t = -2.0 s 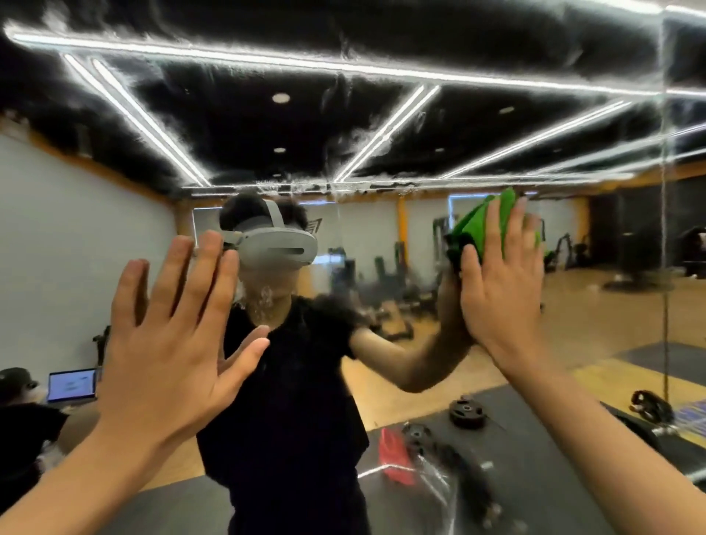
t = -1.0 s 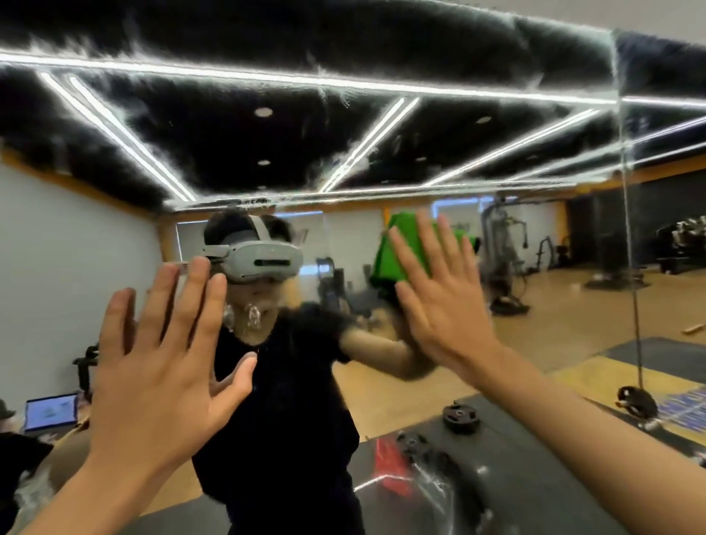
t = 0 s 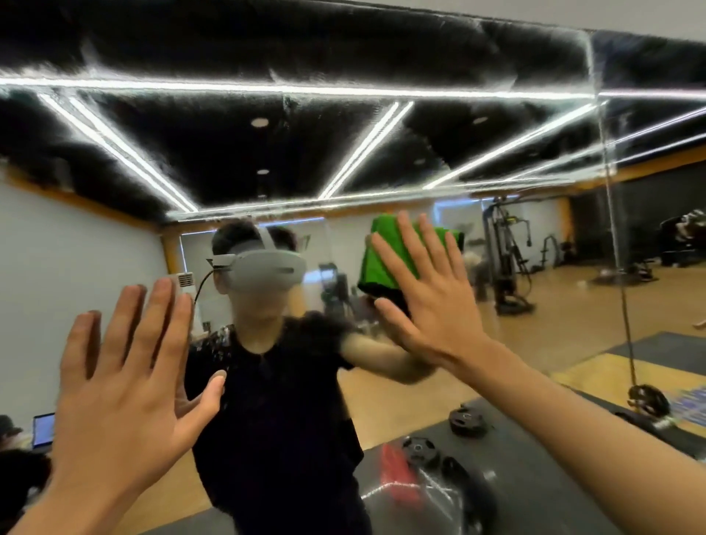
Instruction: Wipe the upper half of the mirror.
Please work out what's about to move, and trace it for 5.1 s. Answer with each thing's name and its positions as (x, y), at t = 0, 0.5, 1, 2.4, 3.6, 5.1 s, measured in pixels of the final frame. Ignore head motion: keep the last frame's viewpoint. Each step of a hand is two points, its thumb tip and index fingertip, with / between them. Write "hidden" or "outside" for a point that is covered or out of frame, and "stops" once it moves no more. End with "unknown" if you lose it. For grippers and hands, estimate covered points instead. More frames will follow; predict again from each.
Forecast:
green cleaning cloth: (409, 259) (333, 271) (268, 231) (420, 344) (539, 300) (305, 216)
left hand: (215, 370)/(178, 290) (212, 367)/(179, 290) (212, 364)/(173, 289) (212, 370)/(170, 291) (217, 370)/(178, 291) (102, 422)/(53, 330)
right hand: (375, 292)/(381, 232) (298, 324)/(293, 253) (223, 274)/(220, 212) (395, 361)/(407, 310) (521, 296)/(548, 265) (260, 240)/(273, 178)

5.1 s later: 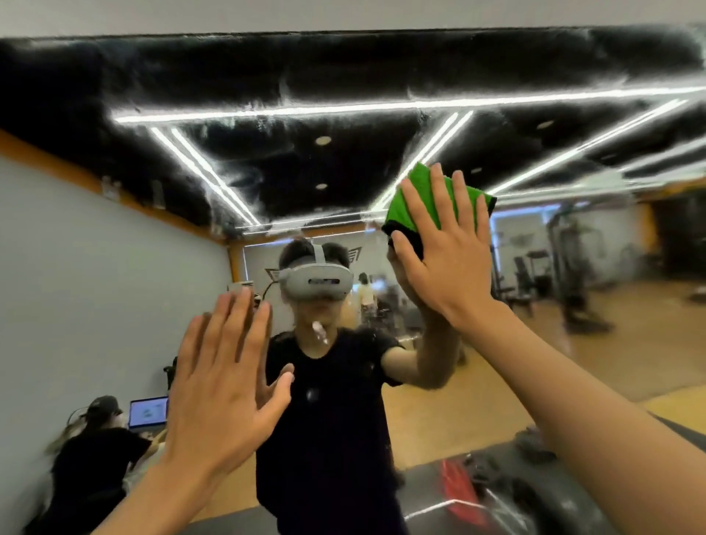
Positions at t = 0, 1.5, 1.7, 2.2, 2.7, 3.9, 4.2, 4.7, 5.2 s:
green cleaning cloth: (437, 210) (289, 269) (356, 284) (358, 325) (298, 366) (335, 452) (325, 307) (410, 355) (505, 346)
left hand: (286, 368)/(257, 295) (179, 348)/(153, 284) (181, 350)/(154, 284) (177, 350)/(152, 290) (174, 353)/(151, 295) (176, 354)/(150, 296) (177, 354)/(150, 294) (179, 355)/(150, 297) (183, 356)/(152, 297)
right hand: (398, 231)/(410, 179) (248, 298)/(259, 243) (328, 309)/(334, 257) (335, 355)/(324, 305) (267, 402)/(265, 347) (303, 492)/(295, 431) (284, 319)/(313, 270) (375, 355)/(416, 316) (475, 324)/(520, 301)

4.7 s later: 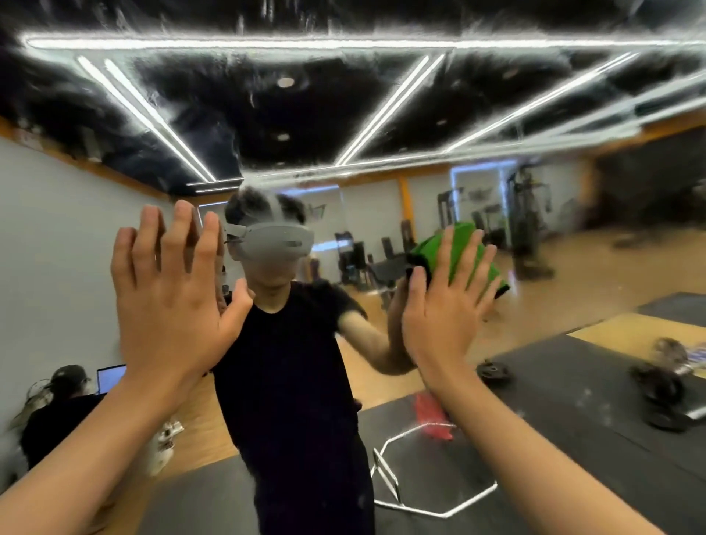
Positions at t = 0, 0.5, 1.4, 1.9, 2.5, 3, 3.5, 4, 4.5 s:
green cleaning cloth: (457, 265) (536, 255) (332, 168) (293, 130) (356, 254) (414, 292) (465, 223) (485, 134) (376, 165)
right hand: (424, 267)/(460, 230) (512, 235)/(548, 214) (309, 208)/(294, 151) (253, 163)/(249, 102) (318, 291)/(317, 235) (374, 306)/(396, 260) (437, 222)/(468, 184) (446, 129)/(473, 89) (362, 203)/(342, 151)

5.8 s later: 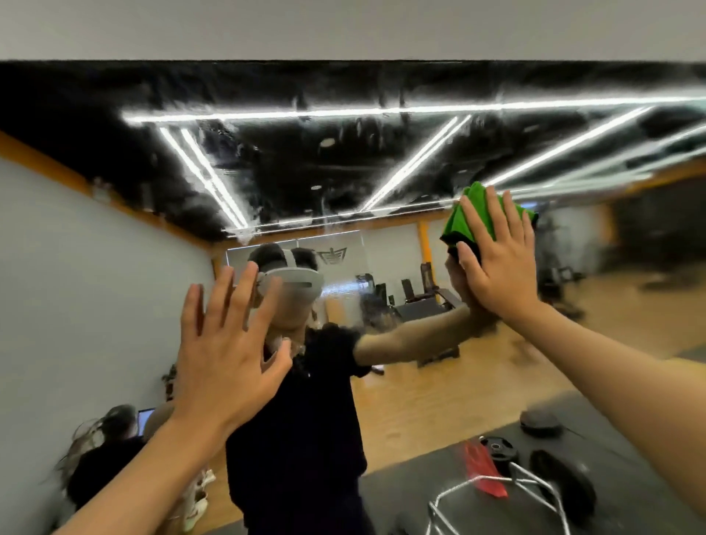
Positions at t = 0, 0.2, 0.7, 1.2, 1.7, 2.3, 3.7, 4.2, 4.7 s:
green cleaning cloth: (488, 223) (487, 223) (472, 212) (396, 207) (327, 227) (310, 215) (411, 291) (368, 310) (396, 342)
right hand: (461, 238)/(469, 196) (462, 237)/(471, 195) (441, 211)/(463, 172) (372, 231)/(365, 184) (308, 262)/(287, 215) (285, 249)/(268, 200) (379, 313)/(388, 263) (340, 342)/(341, 289) (362, 358)/(382, 312)

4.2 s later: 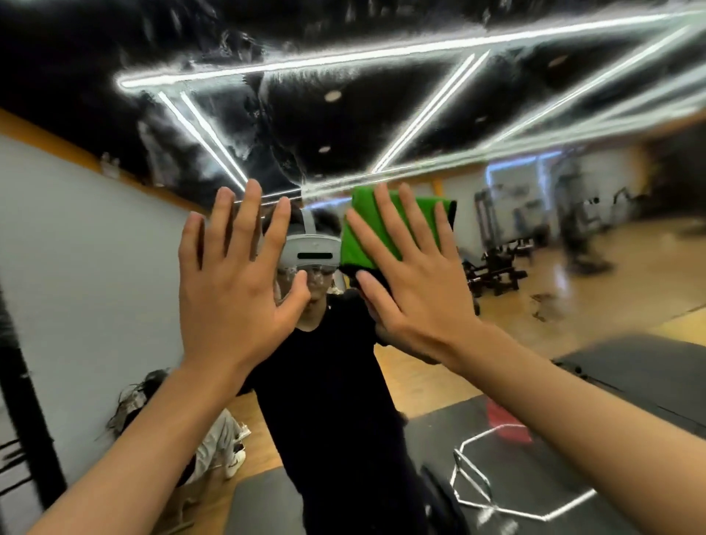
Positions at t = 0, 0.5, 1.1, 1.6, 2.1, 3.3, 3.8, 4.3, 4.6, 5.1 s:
green cleaning cloth: (395, 232) (429, 268) (389, 286) (463, 317) (447, 315) (429, 274) (404, 251) (330, 110) (178, 114) (291, 103)
left hand: (296, 266)/(273, 196) (301, 262)/(274, 194) (318, 272)/(275, 195) (326, 280)/(276, 197) (325, 280)/(277, 197) (306, 266)/(278, 199) (106, 312)/(61, 238) (85, 325)/(34, 244) stops
right hand: (364, 272)/(361, 210) (390, 289)/(411, 235) (349, 316)/(357, 259) (418, 334)/(446, 284) (398, 338)/(419, 282) (391, 299)/(404, 245) (364, 272)/(379, 214) (281, 117)/(312, 61) (127, 153)/(134, 79) (242, 116)/(269, 51)

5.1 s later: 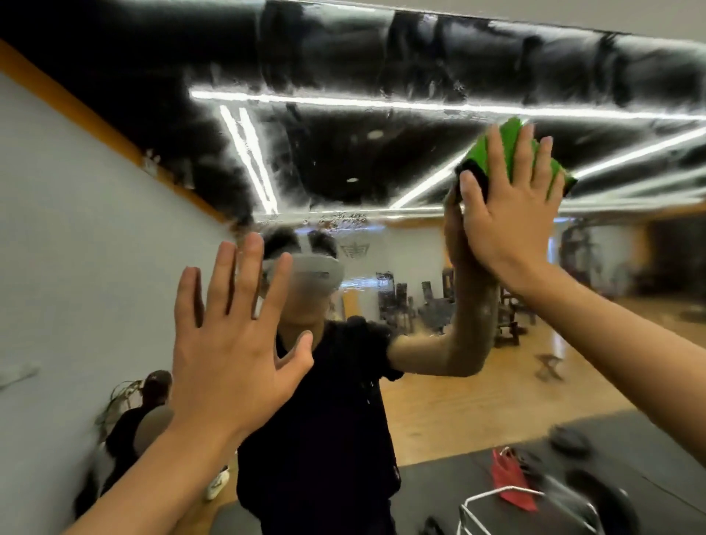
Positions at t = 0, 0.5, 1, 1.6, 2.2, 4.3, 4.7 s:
green cleaning cloth: (513, 169) (484, 208) (404, 221) (396, 245) (436, 261) (493, 358) hidden
right hand: (468, 172)/(496, 124) (447, 242)/(442, 184) (370, 256)/(378, 195) (334, 282)/(357, 221) (400, 289)/(417, 236) (448, 385)/(470, 326) unknown

